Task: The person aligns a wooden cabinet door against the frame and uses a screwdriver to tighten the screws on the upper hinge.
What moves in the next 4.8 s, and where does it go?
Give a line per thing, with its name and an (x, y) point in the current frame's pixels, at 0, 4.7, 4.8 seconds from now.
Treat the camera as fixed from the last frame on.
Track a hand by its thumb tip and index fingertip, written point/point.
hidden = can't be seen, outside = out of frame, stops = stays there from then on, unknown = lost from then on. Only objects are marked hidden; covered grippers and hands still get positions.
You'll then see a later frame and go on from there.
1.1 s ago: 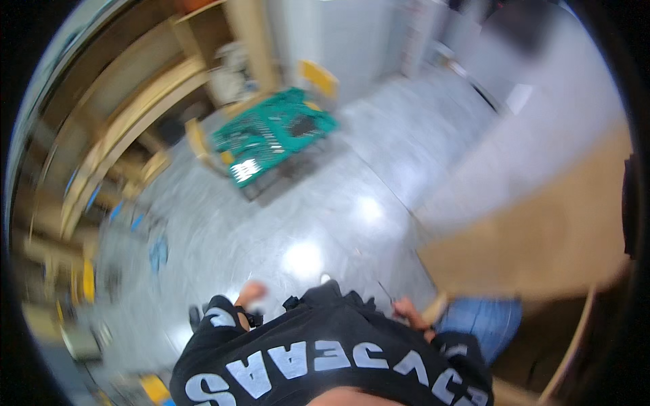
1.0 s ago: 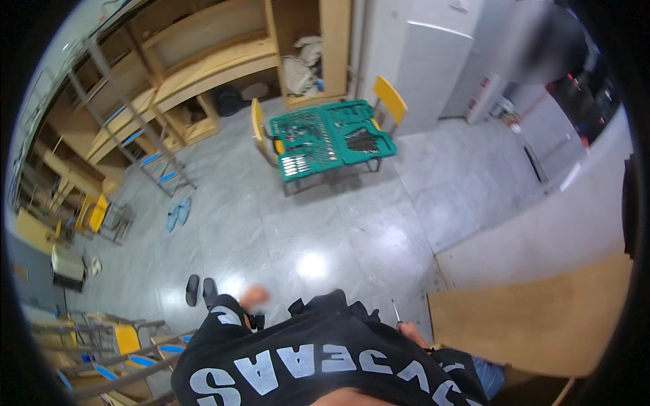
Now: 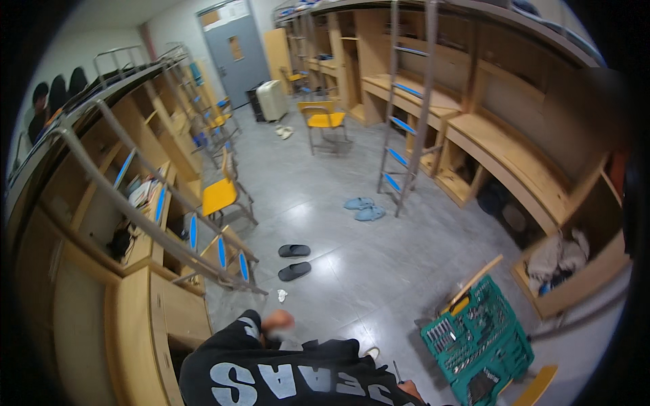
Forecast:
green-handled screwdriver: (399, 380) (239, 44) (239, 46)
left hand: (292, 320)/(293, 322) (218, 52)/(216, 49) (216, 59)/(215, 60)
right hand: (397, 381)/(399, 384) (240, 45)/(239, 44) (239, 47)/(238, 47)

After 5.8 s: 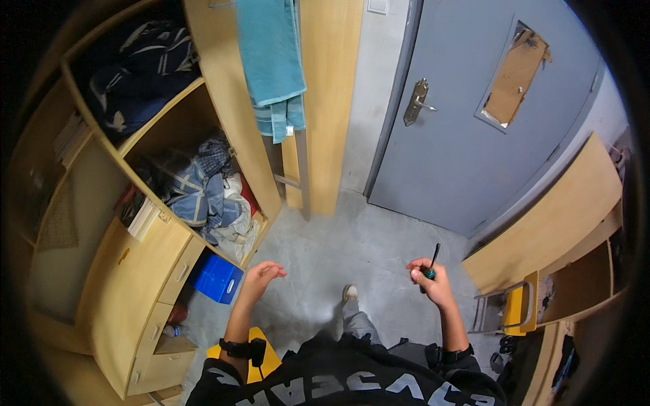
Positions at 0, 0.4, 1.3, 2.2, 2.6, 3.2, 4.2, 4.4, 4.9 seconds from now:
green-handled screwdriver: (431, 268) (424, 201) (361, 97) (356, 96) (370, 100) (386, 104) hidden hidden (408, 141)
light wooden cabinet door panel: (325, 91) (325, 91) (320, 73) (321, 54) (330, 53) (348, 49) (391, 55) (398, 65) (357, 150)
left hand: (277, 268)/(281, 267) (319, 179)/(322, 181) (276, 98)/(274, 104) (271, 83)/(271, 92) (268, 85)/(270, 91) (280, 81)/(283, 87) (319, 110)/(321, 118) (347, 124)/(347, 130) (324, 360)/(299, 331)
right hand: (411, 272)/(410, 269) (406, 205)/(412, 211) (356, 98)/(359, 91) (353, 96)/(358, 95) (363, 100)/(364, 101) (377, 104)/(383, 108) (438, 131)/(436, 128) (442, 130)/(438, 127) (407, 154)/(406, 154)

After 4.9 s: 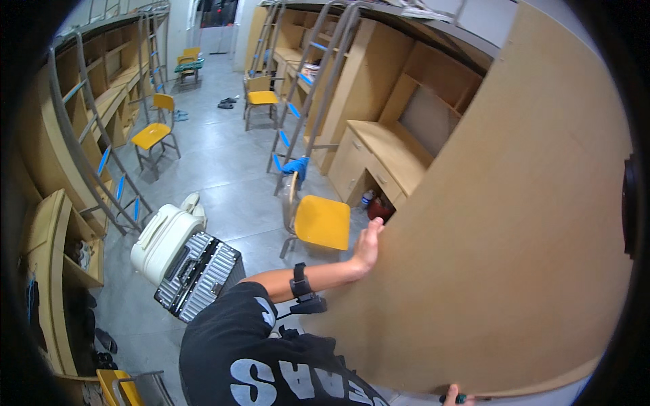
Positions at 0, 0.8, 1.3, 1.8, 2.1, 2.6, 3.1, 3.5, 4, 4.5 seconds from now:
green-handled screwdriver: (462, 399) (419, 192) (360, 145) (299, 120) (292, 100) (276, 80) (259, 66) (260, 63) (274, 64) (285, 70)
light wooden cabinet door panel: (498, 264) (344, 129) (292, 98) (243, 54) (235, 45) (237, 49) (231, 36) (244, 43) (268, 43) (291, 54)
left hand: (373, 219)/(388, 229) (239, 117)/(254, 125) (205, 101)/(217, 104) (170, 107)/(181, 105) (180, 85)/(188, 89) (193, 70)/(198, 71) (193, 58)/(199, 59) (204, 53)/(209, 54) (235, 46)/(240, 47) (268, 50)/(273, 54)
right hand: (452, 392)/(448, 398) (396, 189)/(400, 186) (341, 147)/(345, 143) (284, 125)/(292, 120) (278, 104)/(286, 100) (269, 79)/(271, 76) (255, 66)/(258, 63) (255, 63)/(259, 61) (270, 63)/(274, 63) (283, 70)/(287, 71)

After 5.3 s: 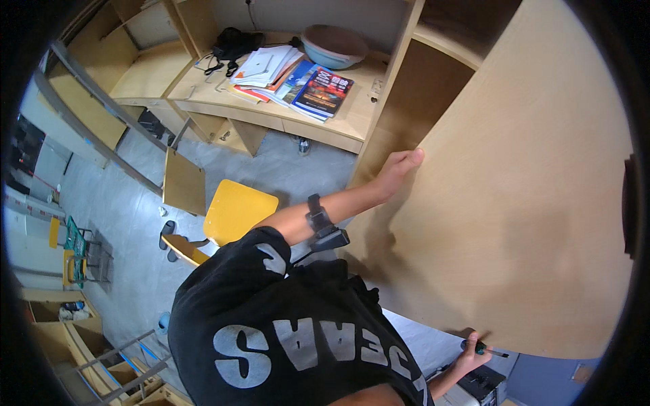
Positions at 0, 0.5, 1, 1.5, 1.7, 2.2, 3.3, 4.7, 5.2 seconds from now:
green-handled screwdriver: (484, 349) (475, 361) (453, 357) (469, 336) (472, 337) (491, 322) (502, 304) (446, 238) (446, 238)
light wooden cabinet door panel: (503, 223) (512, 174) (554, 200) (574, 201) (573, 205) (571, 207) (573, 178) (516, 140) (516, 140)
left hand: (420, 148)/(432, 163) (471, 144)/(458, 159) (505, 169)/(504, 185) (504, 160)/(502, 179) (505, 164)/(504, 179) (518, 156)/(518, 170) (511, 142)/(509, 156) (370, 102)/(371, 99) (376, 91)/(375, 89)
right hand: (474, 332)/(484, 329) (473, 338)/(475, 345) (456, 335)/(454, 345) (468, 318)/(473, 322) (470, 319)/(477, 323) (492, 306)/(493, 315) (502, 287)/(496, 302) (437, 244)/(432, 245) (435, 240)/(432, 245)

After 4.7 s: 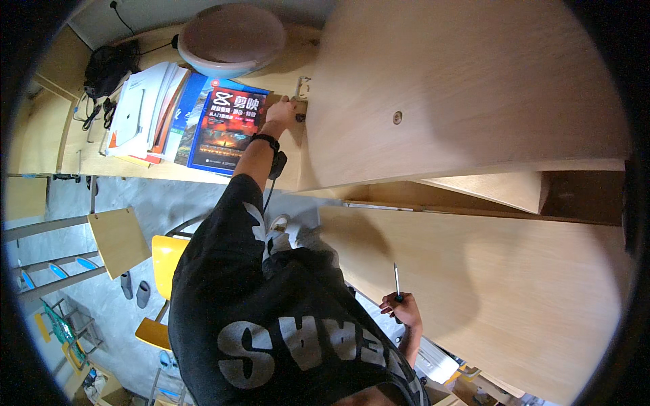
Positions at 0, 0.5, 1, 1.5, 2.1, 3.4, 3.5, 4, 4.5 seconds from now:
green-handled screwdriver: (398, 292) (399, 293) (402, 295) (391, 282) (401, 293) (359, 238) (358, 237) (365, 244) (381, 247)
left hand: (294, 112)/(295, 105) (300, 95)/(298, 91) (300, 93)/(298, 91) (286, 97)/(287, 96) (305, 93)/(306, 93) (411, 288)/(423, 274) (483, 338)/(490, 334) (523, 117)/(524, 106) (503, 93)/(516, 96)
right hand: (389, 300)/(385, 301) (388, 298)/(385, 300) (389, 298)/(388, 304) (381, 289)/(382, 292) (388, 299)/(388, 302) (356, 251)/(362, 253) (354, 250)/(359, 249) (358, 257)/(365, 255) (374, 257)/(379, 257)

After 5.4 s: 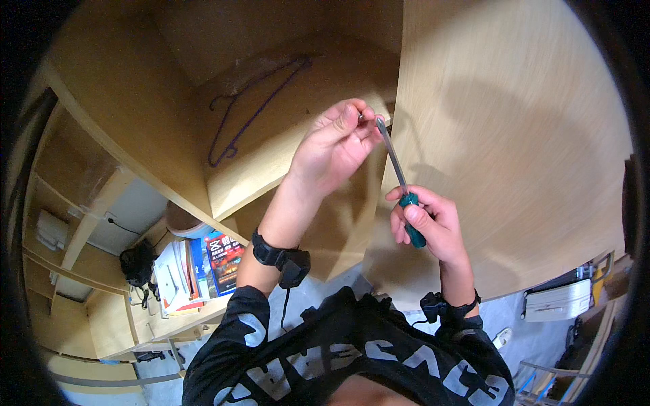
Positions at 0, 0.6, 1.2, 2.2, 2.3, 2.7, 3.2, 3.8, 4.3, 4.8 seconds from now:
green-handled screwdriver: (405, 193) (395, 189) (385, 187) (354, 152) (357, 154) (373, 160) (386, 115) (391, 28) (389, 24) (379, 19)
light wooden cabinet door panel: (498, 167) (498, 167) (498, 167) (497, 177) (511, 174) (524, 215) (515, 181) (511, 165) (512, 155) (513, 150)
small metal screw: (362, 117) (359, 117) (372, 97) hidden hidden hidden hidden hidden hidden hidden
left hand: (344, 109)/(359, 105) (346, 110)/(361, 103) (366, 102)/(385, 105) (351, 77)/(372, 82) (356, 78)/(376, 85) (385, 87)/(405, 96) (400, 19)/(421, 31) outside outside outside
right hand: (407, 205)/(391, 198) (398, 201)/(384, 196) (386, 189)/(382, 171) unknown

